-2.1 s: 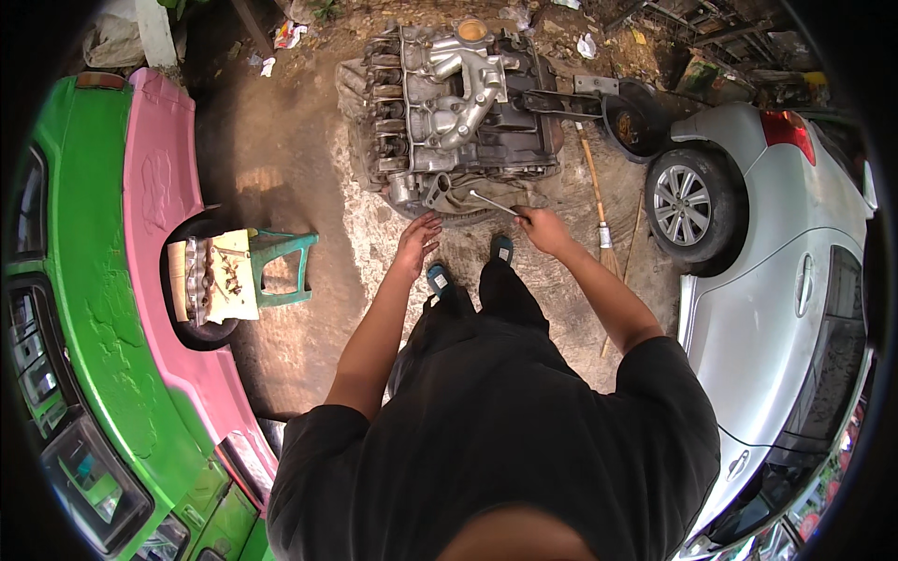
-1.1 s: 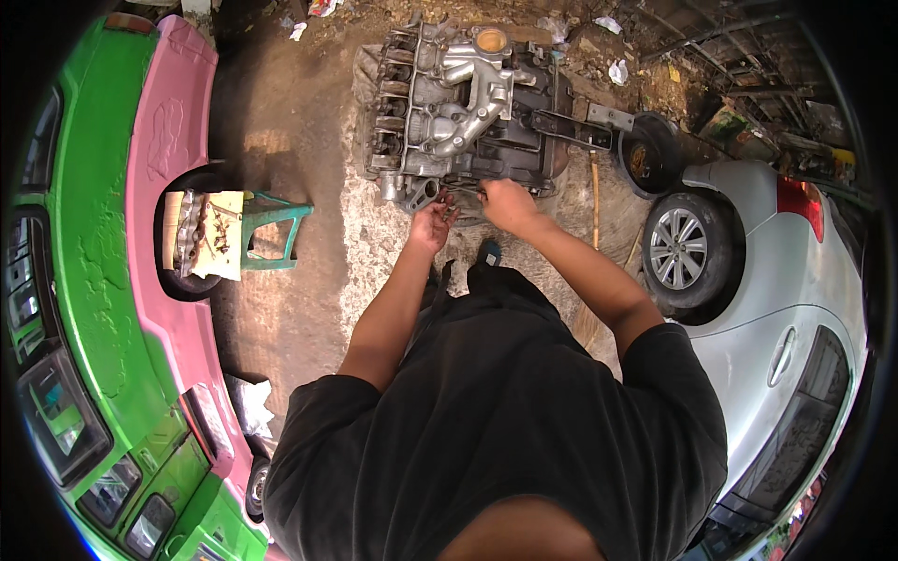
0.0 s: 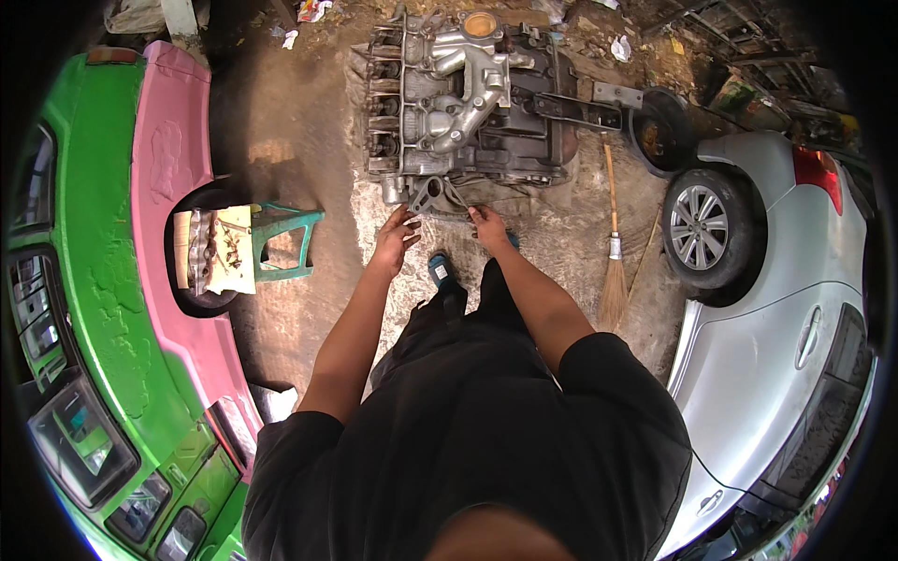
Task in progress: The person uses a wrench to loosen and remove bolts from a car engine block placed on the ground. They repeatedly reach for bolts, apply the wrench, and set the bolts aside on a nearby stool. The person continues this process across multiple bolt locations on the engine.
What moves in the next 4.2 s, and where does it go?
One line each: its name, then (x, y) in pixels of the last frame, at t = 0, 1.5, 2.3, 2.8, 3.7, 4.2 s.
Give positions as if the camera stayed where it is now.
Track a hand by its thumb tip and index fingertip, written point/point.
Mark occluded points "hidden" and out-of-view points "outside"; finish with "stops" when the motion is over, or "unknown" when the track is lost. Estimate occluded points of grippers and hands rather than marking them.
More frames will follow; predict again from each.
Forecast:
long silver combination wrench: (464, 201) (457, 183) (462, 204) (478, 216) (280, 235) (246, 234)
left hand: (410, 230)/(411, 206) (438, 195)/(442, 184) (438, 201)/(438, 185) (402, 220)/(401, 201) (258, 299)/(254, 287) (249, 308)/(246, 301)
right hand: (470, 206)/(471, 210) (478, 192)/(478, 189) (473, 204)/(477, 205) (500, 232)/(499, 228) (305, 240)/(305, 241) (258, 237)/(262, 238)

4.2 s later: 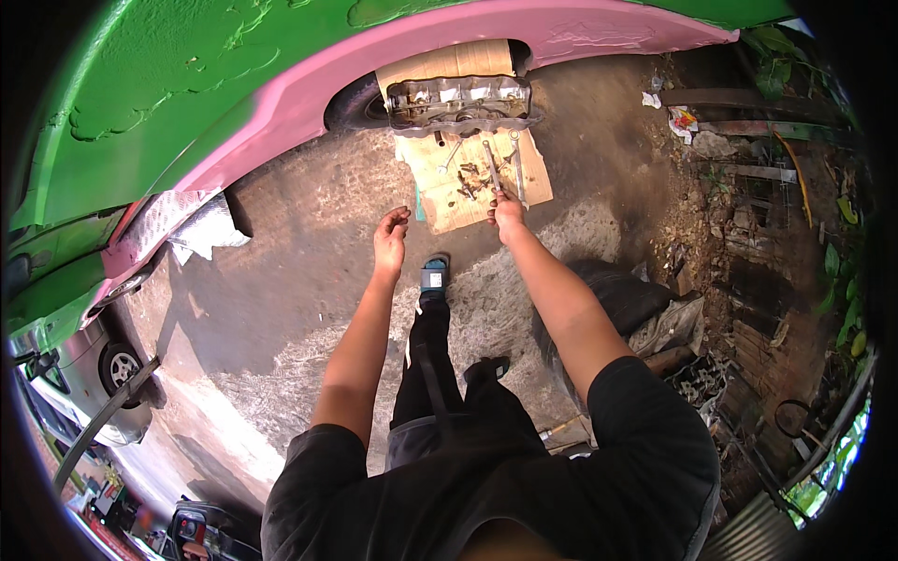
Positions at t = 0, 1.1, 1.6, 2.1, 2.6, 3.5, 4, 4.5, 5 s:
short silver open-end wrench: (450, 157) (513, 232) (594, 426) (623, 422) (622, 418) (591, 387) (595, 416) (619, 418) (611, 404)
left hand: (403, 227)/(406, 210) (408, 245)/(411, 223) (578, 390)/(590, 377) (598, 420)/(602, 415) (602, 412)/(609, 401) (585, 397)/(591, 387) (616, 402)/(624, 394) (607, 432)/(656, 406) (610, 430)/(654, 400)
right hand: (496, 193)/(491, 193) (513, 232)/(509, 237) (594, 441)/(592, 433) (620, 438)/(619, 431) (615, 434)/(614, 429) (598, 396)/(589, 391) (595, 431)/(593, 426) (615, 434)/(613, 431) (611, 418)/(604, 417)

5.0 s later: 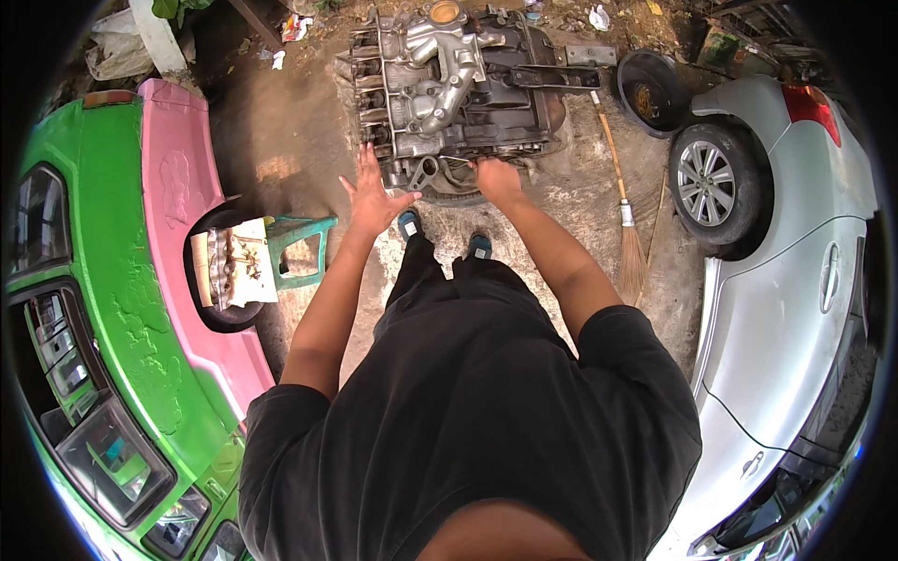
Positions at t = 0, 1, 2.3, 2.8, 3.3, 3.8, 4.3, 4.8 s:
short silver open-end wrench: (462, 160) (460, 161) (457, 174) (469, 168) (464, 161) (460, 158) (450, 172) (466, 179)
right hand: (472, 166)/(481, 170) (479, 172)/(481, 172) (456, 174)/(464, 183) (478, 179)/(482, 178) (470, 165)/(477, 166) (464, 162)/(471, 165) (451, 173)/(455, 184) (471, 190)/(472, 194)

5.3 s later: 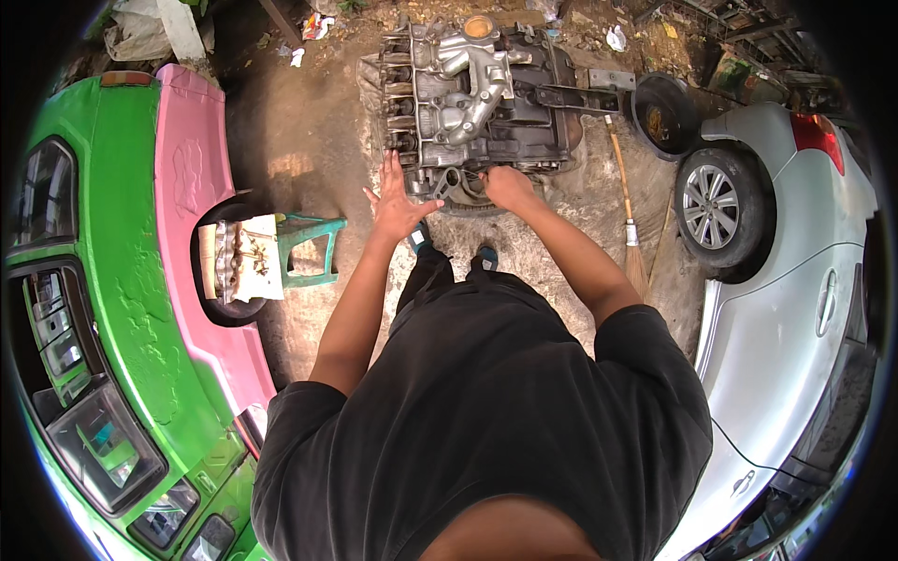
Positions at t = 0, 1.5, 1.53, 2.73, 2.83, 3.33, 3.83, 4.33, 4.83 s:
short silver open-end wrench: (477, 174) (469, 188) (468, 187) (480, 171) (479, 170) (477, 169) (480, 175) (462, 185) (486, 188)
right hand: (481, 176)/(494, 185) (469, 183)/(471, 189) (466, 185)/(465, 194) (493, 180)/(492, 178) (493, 179)/(491, 176) (492, 178)/(487, 173) (490, 180)/(501, 182) (460, 189)/(466, 191) (490, 191)/(498, 195)

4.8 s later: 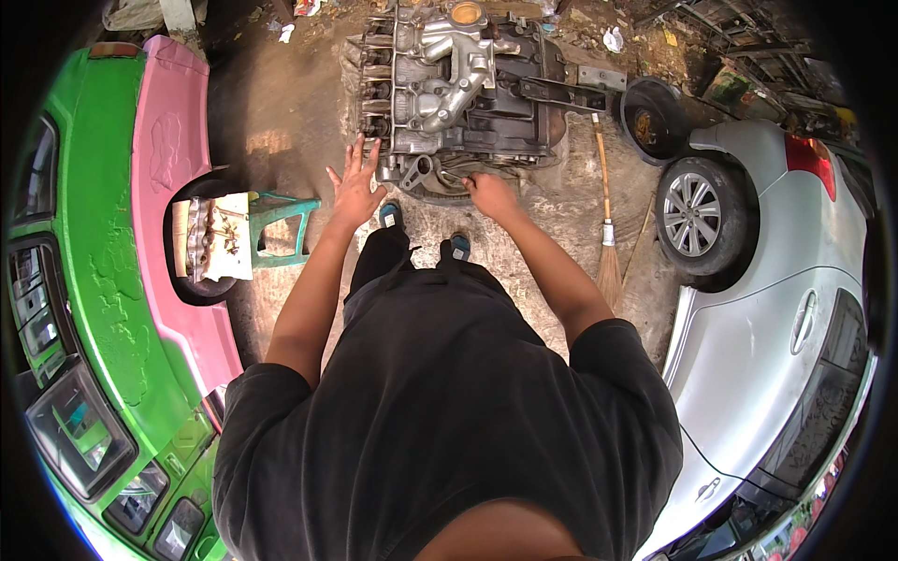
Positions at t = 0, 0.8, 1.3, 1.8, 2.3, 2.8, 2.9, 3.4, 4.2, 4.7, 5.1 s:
short silver open-end wrench: (460, 178) (450, 160) (453, 161) (454, 169) (471, 182) (486, 164) (484, 164) (483, 161) (468, 158) (468, 156) (457, 176)
right hand: (464, 181)/(473, 186) (455, 164)/(467, 169) (457, 163)/(469, 169) (455, 169)/(464, 173) (475, 188)/(484, 192) (486, 165)/(504, 174) (487, 164)/(503, 172) (485, 162)/(499, 171) (470, 161)/(488, 169) (469, 158)/(486, 167) (464, 182)/(477, 188)

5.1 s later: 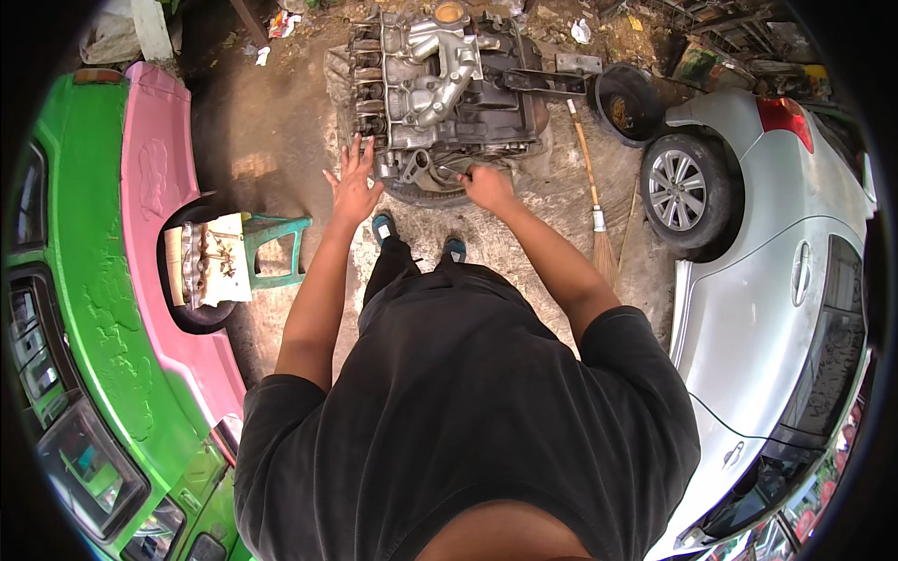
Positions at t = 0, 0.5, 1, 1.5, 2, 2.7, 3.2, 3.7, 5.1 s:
short silver open-end wrench: (450, 171) (444, 156) (441, 160) (453, 160) (443, 155) (442, 158) (449, 157) (442, 156) (348, 222)
right hand: (459, 176)/(471, 181) (447, 159)/(458, 164) (451, 164)/(457, 164) (454, 164)/(467, 167) (452, 159)/(457, 163) (448, 161)/(458, 163) (451, 157)/(465, 160) (446, 157)/(459, 164) (350, 228)/(364, 223)

